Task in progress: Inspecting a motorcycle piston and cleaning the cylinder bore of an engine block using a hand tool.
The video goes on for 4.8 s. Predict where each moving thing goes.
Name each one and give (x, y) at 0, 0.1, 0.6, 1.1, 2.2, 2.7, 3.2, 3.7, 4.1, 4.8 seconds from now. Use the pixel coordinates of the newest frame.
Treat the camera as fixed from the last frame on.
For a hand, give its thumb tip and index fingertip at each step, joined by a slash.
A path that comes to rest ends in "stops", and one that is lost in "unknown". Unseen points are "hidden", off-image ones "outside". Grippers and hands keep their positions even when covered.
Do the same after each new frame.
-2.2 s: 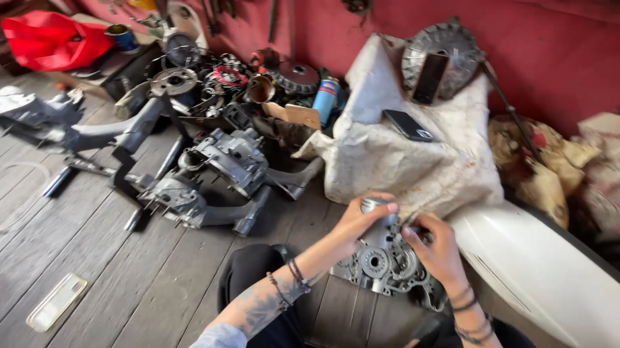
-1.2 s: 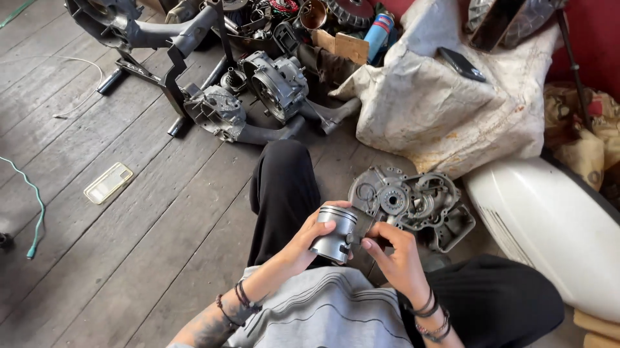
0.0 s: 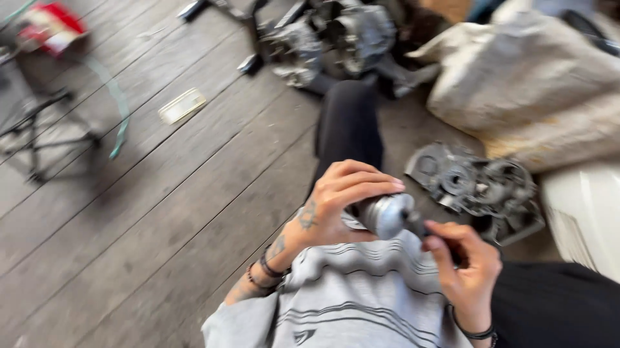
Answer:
silver metal piston: (383, 214) (376, 216) (375, 215) (405, 222) (395, 171) (434, 207) (427, 194) (416, 204) (409, 202) (416, 206)
long dark flat strip tool: (436, 238) (434, 233) (433, 248) (460, 239) (548, 300) (445, 255) (477, 256) (438, 258) (437, 253) (465, 245)
left hand: (384, 234)/(398, 189) (382, 237)/(393, 190) (382, 233)/(392, 189) (399, 237)/(427, 199) (379, 149)/(403, 164) (431, 207)/(438, 184) (424, 198)/(428, 169) (418, 211)/(422, 177) (416, 211)/(417, 175) (420, 198)/(417, 185)
right hand: (429, 241)/(430, 229) (428, 236)/(430, 222) (426, 252)/(427, 239) (454, 244)/(459, 234) (578, 299)/(577, 291) (435, 251)/(440, 240) (470, 251)/(475, 255) (416, 247)/(422, 251) (418, 245)/(425, 243) (452, 231)/(465, 235)

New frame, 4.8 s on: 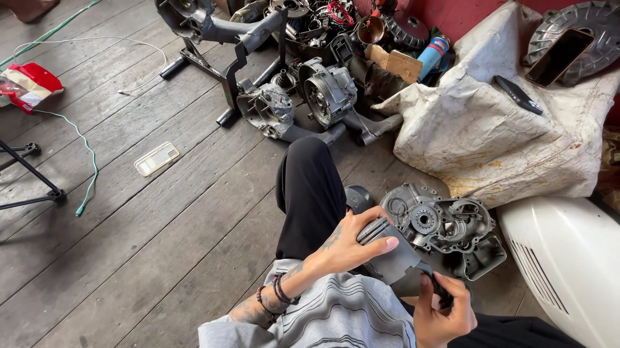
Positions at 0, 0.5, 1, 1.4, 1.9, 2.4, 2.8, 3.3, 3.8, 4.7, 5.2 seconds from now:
silver metal piston: (389, 251) (383, 245) (366, 229) (383, 232) (410, 261) (403, 257) (403, 257) (411, 267) (400, 261) (407, 277) (405, 274)
long dark flat strip tool: (438, 288) (424, 285) (432, 286) (477, 317) outside outside outside outside outside outside (479, 338)
left hand: (392, 244)/(389, 230) (381, 231)/(388, 223) (353, 204)/(387, 211) (367, 207)/(395, 209) (408, 256)/(419, 237) (400, 248)/(412, 237) (403, 255)/(408, 237) (411, 266)/(412, 245) (389, 223)/(410, 245) (403, 255)/(408, 267) (398, 245)/(415, 261)
right hand: (425, 274)/(437, 278) (420, 285)/(420, 278) (432, 294)/(428, 290) (488, 323)/(483, 300) (454, 344)/(449, 328) outside/(451, 340) (446, 318)/(438, 308) (447, 307)/(444, 303) (483, 340)/(493, 338) (471, 331)/(472, 330) (471, 333)/(475, 332)

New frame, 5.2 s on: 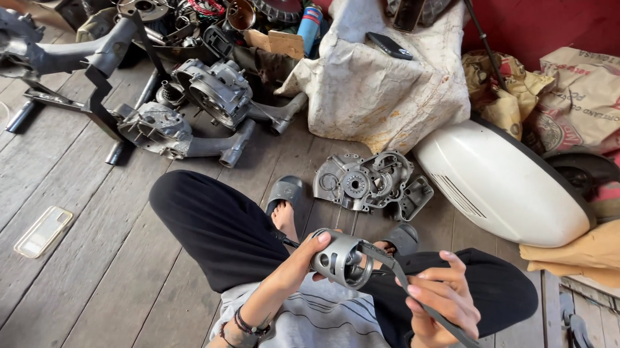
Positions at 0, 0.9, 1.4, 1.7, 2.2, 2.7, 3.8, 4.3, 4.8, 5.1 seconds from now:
silver metal piston: (341, 258) (330, 242) (318, 241) (329, 232) (392, 143) (364, 142) (378, 141) (373, 125) stops
long dark flat strip tool: (415, 295) (434, 276) (381, 264) (377, 255) (440, 155) (399, 134) (415, 123) (413, 114) (404, 118) (407, 118)
left hand: (324, 234)/(348, 240) (331, 271)/(338, 221) (317, 256)/(327, 211) (324, 227)/(341, 199) (399, 142)/(413, 132) (367, 136)/(364, 131) (383, 124)/(386, 129) (380, 112)/(385, 119) (371, 109)/(382, 119) (375, 114)/(382, 119)
right hand: (407, 294)/(411, 290) (426, 285)/(426, 276) (382, 277)/(371, 268) (387, 255)/(379, 262) (421, 164)/(443, 163) (385, 136)/(402, 140) (399, 127)/(406, 135) (386, 122)/(403, 123) (369, 134)/(392, 127) (371, 132)/(394, 126)

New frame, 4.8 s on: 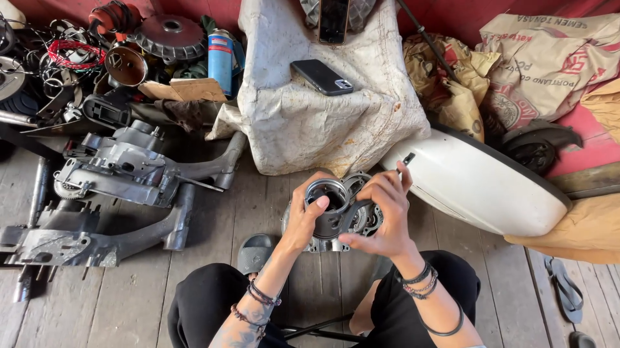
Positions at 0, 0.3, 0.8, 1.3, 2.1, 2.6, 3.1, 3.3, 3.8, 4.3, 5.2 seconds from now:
long dark flat strip tool: (369, 198) (373, 200) (377, 198) (381, 196) (378, 200) (377, 202) (378, 202) (378, 203) (382, 199) (387, 199) (398, 181)
left hand: (324, 195)/(340, 190) (331, 204)/(341, 190) (332, 208)/(340, 189) (333, 209)/(340, 190) (331, 206)/(341, 192) (330, 207)/(339, 192) (330, 208)/(341, 194) (330, 206)/(341, 193) (331, 207)/(343, 195) (341, 211)/(340, 186) (292, 220)/(341, 180)
right hand: (332, 242)/(357, 205) (333, 239)/(359, 205) (337, 239)/(361, 202) (337, 233)/(366, 201) (334, 240)/(362, 206) (332, 244)/(358, 209) (330, 242)/(359, 211) (330, 242)/(360, 211) (337, 236)/(366, 205) (337, 237)/(368, 206) (411, 203)/(373, 186)

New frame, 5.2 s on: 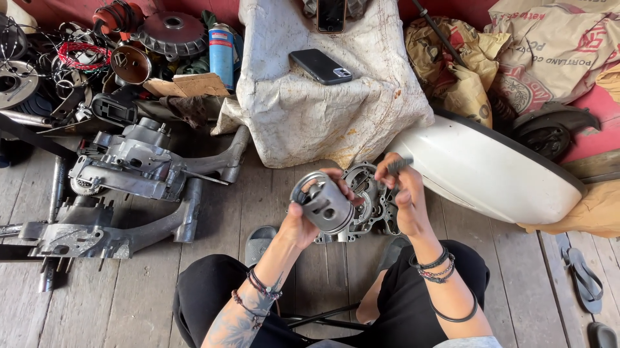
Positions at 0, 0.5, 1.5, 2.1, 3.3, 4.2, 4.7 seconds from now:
silver metal piston: (324, 202) (304, 209) (304, 214) (302, 199) (319, 202) (326, 200) (330, 206)
long dark flat strip tool: (398, 172) (357, 183) (366, 185) (410, 184) (357, 194) (365, 186) (368, 187)
left hand: (291, 212)/(341, 172) (262, 181)/(316, 190) (267, 183)/(315, 208) (263, 171)/(316, 178) (327, 184)/(328, 189) (337, 185)/(337, 185) (337, 191)/(342, 193)
right hand: (409, 193)/(374, 177) (339, 191)/(343, 178) (354, 198)/(347, 194) (430, 159)/(425, 171) (323, 229)/(346, 200) (336, 211)/(361, 189) (351, 205)/(361, 191)

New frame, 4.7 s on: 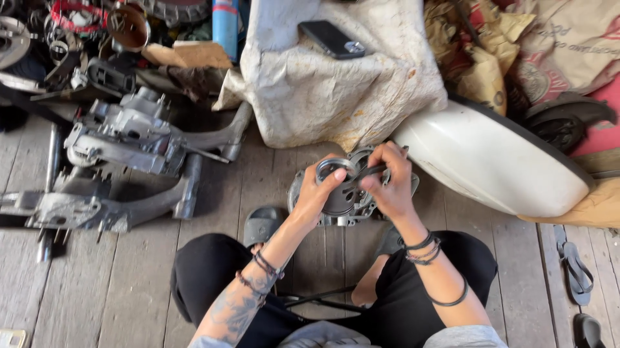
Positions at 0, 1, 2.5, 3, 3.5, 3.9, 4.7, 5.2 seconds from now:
silver metal piston: (336, 186) (317, 180) (318, 179) (317, 180) (317, 180) (317, 180) (330, 188) (331, 187)
long dark flat strip tool: (378, 168) (363, 172) (366, 167) (360, 169) (366, 167) (363, 170) (371, 170) (378, 170)
left hand: (344, 171)/(349, 173) (327, 174)/(329, 169) (326, 172)/(331, 168) (325, 173)/(331, 169) (323, 171)/(328, 170) (325, 172)/(332, 169) (334, 170)/(339, 178) (338, 173)/(343, 177)
right hand: (360, 186)/(369, 172) (325, 203)/(354, 178) (334, 194)/(358, 173) (329, 199)/(355, 176) (331, 193)/(359, 171) (325, 200)/(351, 176) (347, 192)/(361, 173) (345, 199)/(370, 174)

